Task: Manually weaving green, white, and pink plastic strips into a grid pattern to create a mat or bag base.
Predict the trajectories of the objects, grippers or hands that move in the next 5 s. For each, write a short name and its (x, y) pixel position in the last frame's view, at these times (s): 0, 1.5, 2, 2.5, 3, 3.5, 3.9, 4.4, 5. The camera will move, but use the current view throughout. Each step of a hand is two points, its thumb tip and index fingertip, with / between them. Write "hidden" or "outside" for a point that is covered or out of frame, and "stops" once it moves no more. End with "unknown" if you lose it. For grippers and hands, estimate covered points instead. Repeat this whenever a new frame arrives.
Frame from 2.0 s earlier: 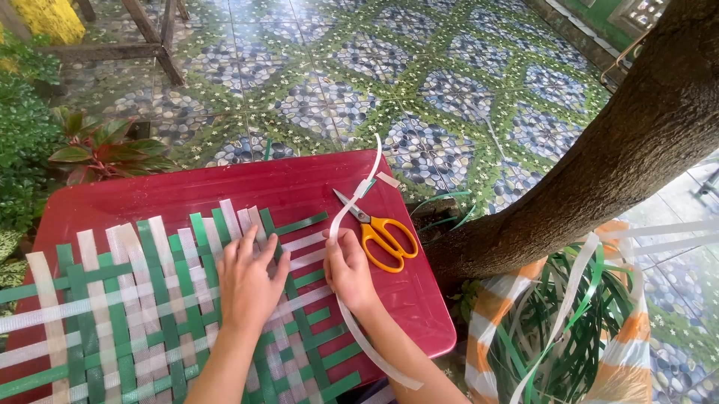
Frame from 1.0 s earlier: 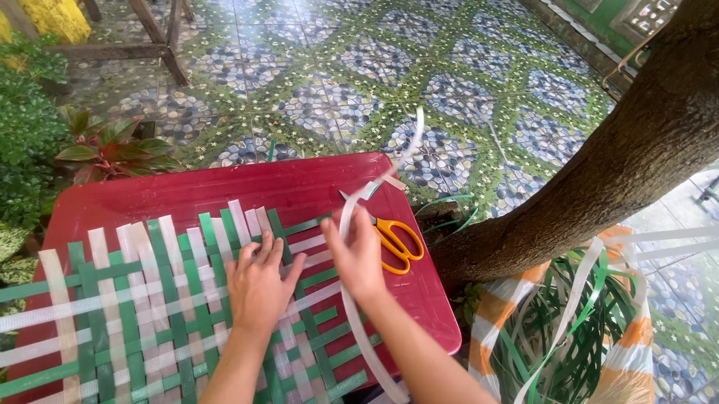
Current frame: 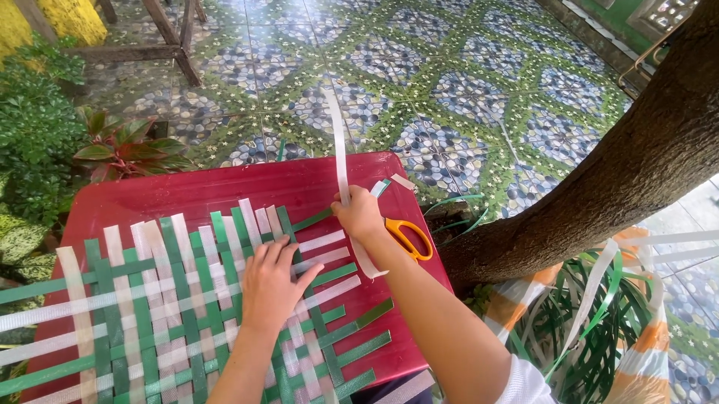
woven green and white strip mat: (193, 316) (194, 316) (194, 319) (194, 321) (196, 325) (202, 320) (207, 319) (208, 324) (207, 326)
loose white plastic strip: (346, 202) (334, 180) (339, 203) (339, 208) (343, 211) (317, 250) (316, 249) (314, 252) (302, 253)
left hand: (324, 265)/(296, 249) (324, 269)/(315, 245) (326, 264)/(267, 218) (328, 265)/(271, 230) (324, 262)/(269, 231) (220, 251)/(195, 236) (196, 278)/(135, 253) (191, 273)/(149, 265) (203, 281)/(154, 274)
right hand: (333, 205)/(335, 200) (320, 183)/(320, 182) (324, 206)/(326, 202) (321, 214)/(324, 211) (325, 212)/(334, 204) (306, 248)/(310, 230) (307, 247)/(312, 232) (305, 249)/(309, 233) (298, 255)/(301, 223)

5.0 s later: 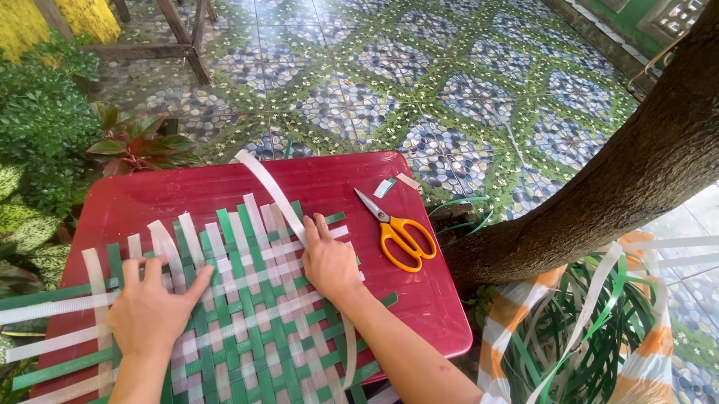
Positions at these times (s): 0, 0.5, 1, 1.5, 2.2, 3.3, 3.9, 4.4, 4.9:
woven green and white strip mat: (216, 314) (218, 314) (216, 316) (216, 316) (217, 315) (220, 318) (217, 319) (224, 311) (211, 294)
loose white plastic strip: (309, 247) (307, 247) (310, 248) (312, 249) (311, 250) (311, 248) (307, 229) (350, 260) (367, 241)
left hand: (213, 270)/(166, 263) (218, 274)/(167, 264) (199, 271)/(88, 252) (196, 267)/(92, 245) (191, 282)/(165, 272) (184, 280)/(142, 267) (200, 281)/(159, 270) (245, 286)/(184, 253) (250, 344)/(235, 254)
right hand: (305, 249)/(308, 217) (301, 250)/(307, 224) (303, 249)/(309, 225) (301, 246)/(310, 223) (301, 247)/(309, 228) (300, 248)/(309, 233) (293, 226)/(305, 230) (330, 259)/(329, 248) (347, 244)/(347, 243)

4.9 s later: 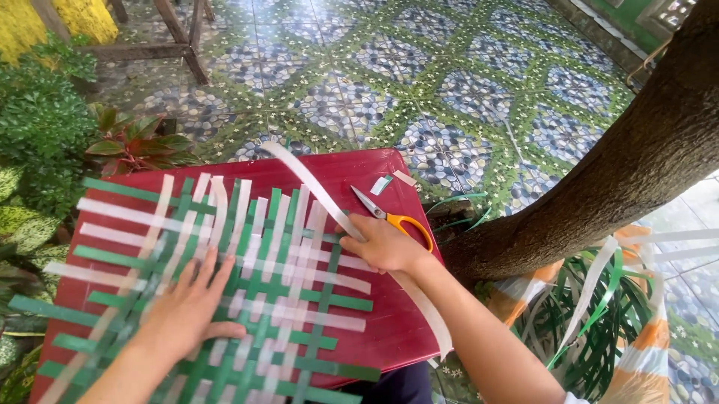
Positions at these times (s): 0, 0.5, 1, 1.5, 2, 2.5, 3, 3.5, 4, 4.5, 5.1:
woven green and white strip mat: (208, 292) (184, 299) (165, 304) (162, 309) stops
loose white plastic strip: (362, 238) (381, 224) (359, 277) (357, 280) (363, 266) (332, 268) (341, 277) (349, 266) (342, 255) (340, 255) (354, 259)
left hand: (248, 341)/(231, 253) (181, 341)/(223, 281) (252, 365)/(225, 279) outside/(231, 311) (246, 364)/(235, 303) (297, 332)/(305, 299) (299, 329)/(305, 297) (305, 326)/(307, 289) (306, 328)/(312, 287) (309, 330)/(314, 289) (318, 333)/(313, 289)
right hand: (341, 241)/(342, 240) (366, 204)/(367, 229) (327, 277)/(339, 275) (330, 279)/(335, 280) (341, 248)/(340, 259) (313, 262)/(319, 273) (321, 278)/(331, 286) (327, 271)/(338, 266) (322, 251)/(332, 259) (319, 254)/(327, 255) (335, 257)/(345, 260)

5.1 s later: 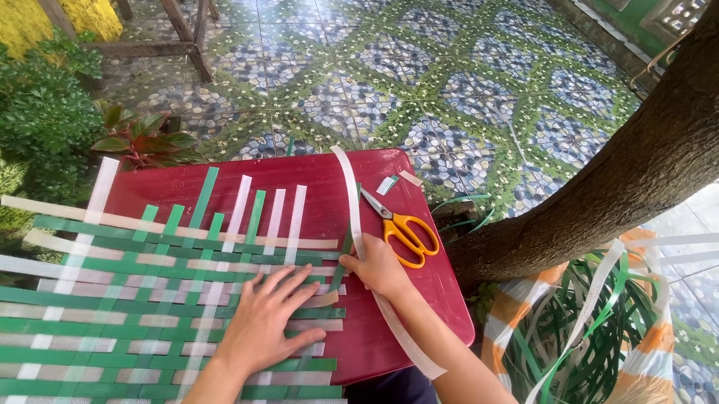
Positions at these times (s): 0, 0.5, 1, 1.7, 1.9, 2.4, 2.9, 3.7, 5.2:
loose white plastic strip: (362, 258) (369, 263) (377, 268) (373, 271) (372, 272) (372, 273) (370, 272) (366, 270) (348, 270)
left hand: (326, 332)/(321, 288) (313, 294)/(311, 277) (313, 294)/(314, 281) (326, 307)/(313, 290) (326, 306)/(317, 284) (328, 306)/(318, 276) (327, 307)/(324, 284) (329, 308)/(321, 284) (336, 307)/(327, 267)
right hand: (342, 256)/(353, 259) (349, 261)/(359, 262) (359, 265)/(362, 270) (354, 265)/(358, 271) (353, 266)/(355, 272) (354, 267)/(357, 271) (356, 269)/(357, 269) (348, 262)/(349, 263) (336, 265)/(345, 271)

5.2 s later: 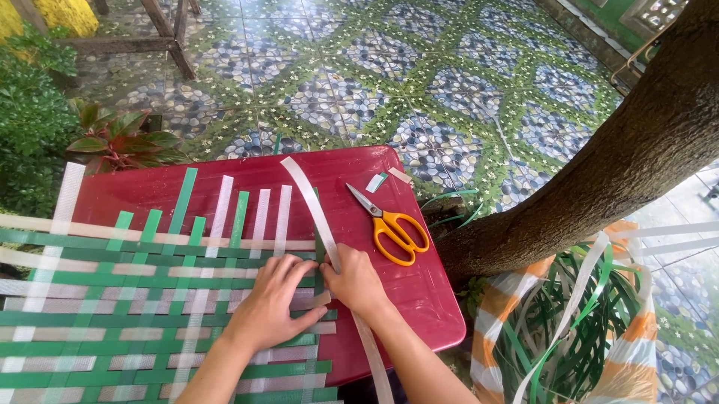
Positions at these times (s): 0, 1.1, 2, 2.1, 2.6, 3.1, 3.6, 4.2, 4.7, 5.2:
woven green and white strip mat: (153, 311) (154, 311) (151, 316) (151, 320) (147, 332) (167, 324) stops
loose white plastic strip: (338, 269) (334, 270) (337, 272) (338, 273) (336, 265) (397, 276) (398, 331) (401, 305) (408, 286) (371, 245)
left hand: (327, 308)/(316, 267) (316, 311)/(311, 284) (307, 281)/(307, 280) (296, 278)/(304, 274) (288, 350)/(286, 308) (296, 301)/(286, 274) (296, 294)/(284, 269) stops
right hand: (325, 265)/(335, 270) (320, 271)/(320, 270) (316, 268)/(320, 275) (316, 267)/(319, 275) (311, 257)/(311, 250) (374, 263)/(357, 265) (385, 324)/(366, 338) (391, 300)/(367, 310) (399, 278)/(370, 291) (343, 227)/(358, 206)

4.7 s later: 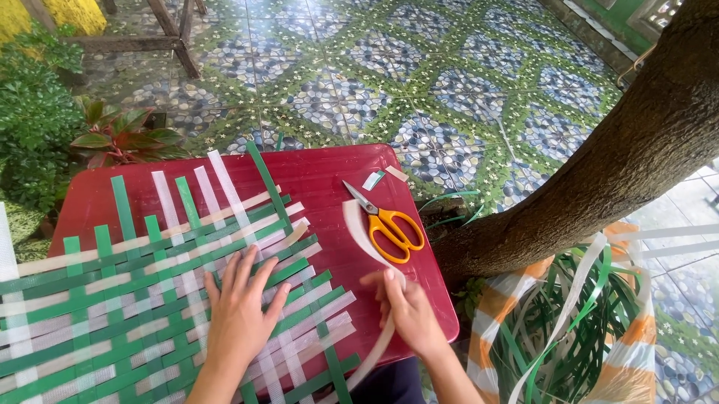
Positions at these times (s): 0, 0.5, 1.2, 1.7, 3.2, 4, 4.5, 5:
loose white plastic strip: (398, 281) (363, 241) (371, 255) stops
left hand: (288, 287)/(276, 261) (288, 286)/(276, 260) (287, 286)/(275, 260) (288, 287)/(276, 262) (297, 293)/(276, 259) (285, 287)/(276, 262) (283, 294)/(290, 271) (282, 292)/(290, 267)
right hand: (389, 273)/(361, 286) (336, 223)/(352, 202) (304, 308)/(330, 303) (311, 317)/(324, 309) (330, 294)/(311, 290) (328, 283)/(304, 277) (325, 285)/(304, 277) (324, 278)/(305, 276)

